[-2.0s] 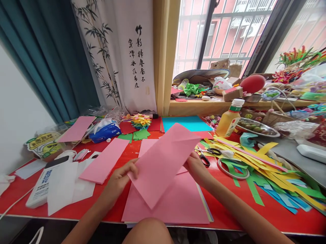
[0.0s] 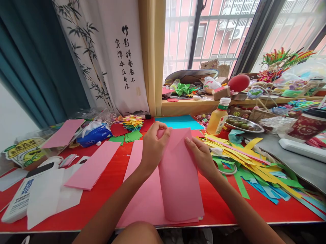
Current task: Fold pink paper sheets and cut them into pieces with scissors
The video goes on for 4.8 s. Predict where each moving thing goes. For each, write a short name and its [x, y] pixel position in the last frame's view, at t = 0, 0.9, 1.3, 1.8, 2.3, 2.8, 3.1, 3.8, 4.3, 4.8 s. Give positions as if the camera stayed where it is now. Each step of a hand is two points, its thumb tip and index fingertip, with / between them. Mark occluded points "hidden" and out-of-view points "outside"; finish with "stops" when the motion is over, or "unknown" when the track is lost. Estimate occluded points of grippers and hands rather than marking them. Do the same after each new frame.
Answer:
creased pink paper sheet: [180, 175] [179, 183] [181, 185] [180, 185] [179, 187] [174, 189] [176, 190] [178, 196] [176, 197] [175, 197]
left hand: [171, 128]/[169, 133] [159, 147]/[166, 145] [164, 151]/[166, 145] [161, 148]/[163, 145] [159, 147]/[162, 144] [159, 147]/[162, 145] [162, 150]/[164, 147] [173, 161]/[168, 156] [167, 155]/[166, 157] [167, 155]/[165, 158]
right hand: [186, 140]/[179, 144] [174, 146]/[169, 148] [175, 146]/[171, 150] [177, 146]/[173, 138] [177, 146]/[170, 148] [175, 150]/[169, 143] [176, 147]/[174, 136] [171, 156]/[167, 154] stops

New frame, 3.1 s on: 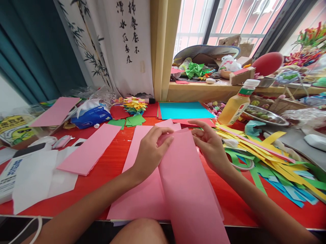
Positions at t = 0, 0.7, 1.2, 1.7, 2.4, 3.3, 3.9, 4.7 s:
creased pink paper sheet: [187, 186] [189, 192] [188, 194] [187, 195] [189, 195] [202, 186] [207, 181] [191, 128]
left hand: [172, 136]/[174, 133] [185, 151]/[178, 145] [177, 143]/[175, 145] [177, 143]/[175, 146] [177, 143]/[175, 146] [170, 138]/[174, 138] [171, 140]/[173, 141] [167, 144]/[167, 146]
right hand: [190, 134]/[188, 120] [182, 144]/[176, 142] [183, 143]/[176, 142] [183, 145]/[175, 142] [183, 145]/[176, 145] [192, 131]/[187, 132] [196, 128]/[192, 131] [222, 111]/[194, 125]

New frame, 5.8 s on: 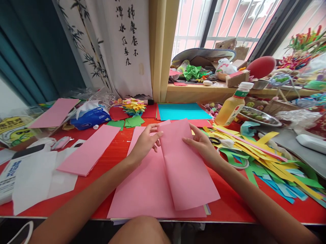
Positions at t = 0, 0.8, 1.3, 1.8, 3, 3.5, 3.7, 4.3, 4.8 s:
creased pink paper sheet: [185, 164] [191, 172] [193, 186] [182, 193] [184, 196] [193, 188] [194, 189] [194, 185] [191, 191]
left hand: [164, 132]/[162, 127] [166, 136]/[164, 133] [171, 139]/[169, 141] [170, 140]/[169, 145] [174, 146]/[170, 149] [170, 142]/[166, 144] [170, 142]/[168, 135] [168, 140]/[166, 139] [173, 141]/[171, 144]
right hand: [185, 138]/[183, 120] [187, 133]/[185, 123] [185, 136]/[178, 137] [177, 145]/[169, 142] [178, 143]/[170, 146] [189, 135]/[181, 135] [191, 133]/[183, 133] [194, 131]/[186, 131] [186, 137]/[179, 138]

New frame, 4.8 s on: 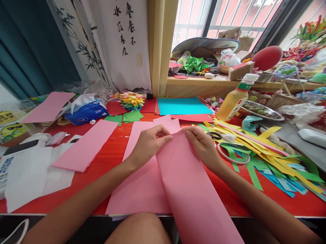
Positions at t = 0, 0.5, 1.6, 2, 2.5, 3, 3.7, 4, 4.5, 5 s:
creased pink paper sheet: [192, 187] [193, 192] [192, 176] [185, 171] [178, 164] [174, 155] [177, 145] [176, 145] [185, 130] [196, 117]
left hand: [173, 136]/[171, 139] [173, 139]/[171, 143] [165, 130]/[164, 135] [160, 128]/[158, 134] [153, 123]/[152, 130] [157, 123]/[155, 130] [163, 127]/[164, 131] [163, 126]/[164, 131] [167, 131]/[168, 135] [167, 132]/[167, 136]
right hand: [187, 132]/[179, 133] [181, 135]/[178, 140] [193, 125]/[191, 130] [183, 125]/[182, 130] [152, 120]/[152, 124] [157, 109]/[158, 112] [171, 99]/[171, 102] [172, 99]/[172, 101] [187, 89]/[187, 91] [209, 78]/[210, 78]

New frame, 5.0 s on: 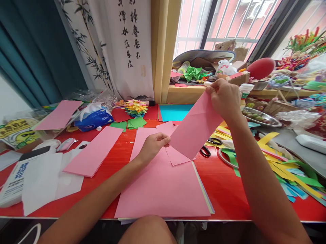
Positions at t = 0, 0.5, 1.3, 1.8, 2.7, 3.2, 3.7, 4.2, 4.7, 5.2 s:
creased pink paper sheet: [198, 125] [214, 106] [171, 109] [173, 117] [173, 150] [172, 152] [173, 155] [165, 128] [168, 133] [172, 135]
left hand: [171, 138]/[171, 142] [164, 138]/[166, 140] [161, 129]/[163, 129] [170, 137]/[169, 131] [158, 126]/[157, 126] [154, 125]/[156, 118] [155, 125]/[157, 120] [138, 122]/[134, 121] [145, 123]/[146, 122] [151, 125]/[151, 124]
right hand: [208, 89]/[209, 89] [227, 75]/[227, 75] [194, 85]/[197, 82] [183, 101]/[182, 106] [171, 120]/[173, 123] [168, 117]/[170, 120] [168, 117]/[167, 119] [207, 108]/[190, 119] [191, 127]/[192, 124] [194, 126]/[198, 134]

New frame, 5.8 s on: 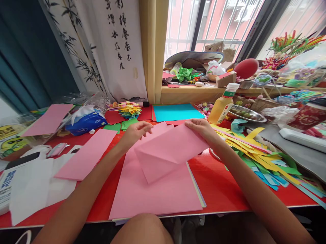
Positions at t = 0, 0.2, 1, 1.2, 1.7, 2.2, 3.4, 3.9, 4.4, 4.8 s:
creased pink paper sheet: [171, 150] [170, 170] [180, 165] [180, 167] [180, 170] [177, 172] [176, 174] [176, 175] [181, 184] [180, 185]
left hand: [151, 127]/[154, 129] [166, 151]/[168, 150] [158, 132]/[160, 128] [161, 133]/[160, 129] [161, 134]/[156, 136] [160, 133]/[155, 135] [158, 132]/[162, 132] [158, 132]/[161, 136] [166, 140]/[168, 139] [166, 142]/[163, 140]
right hand: [186, 123]/[186, 128] [180, 132]/[178, 136] [182, 126]/[177, 123] [181, 127]/[177, 124] [181, 129]/[176, 126] [179, 131]/[176, 128] [178, 133]/[173, 130] [177, 134]/[172, 133] [174, 136]/[169, 136] [173, 136]/[168, 137]

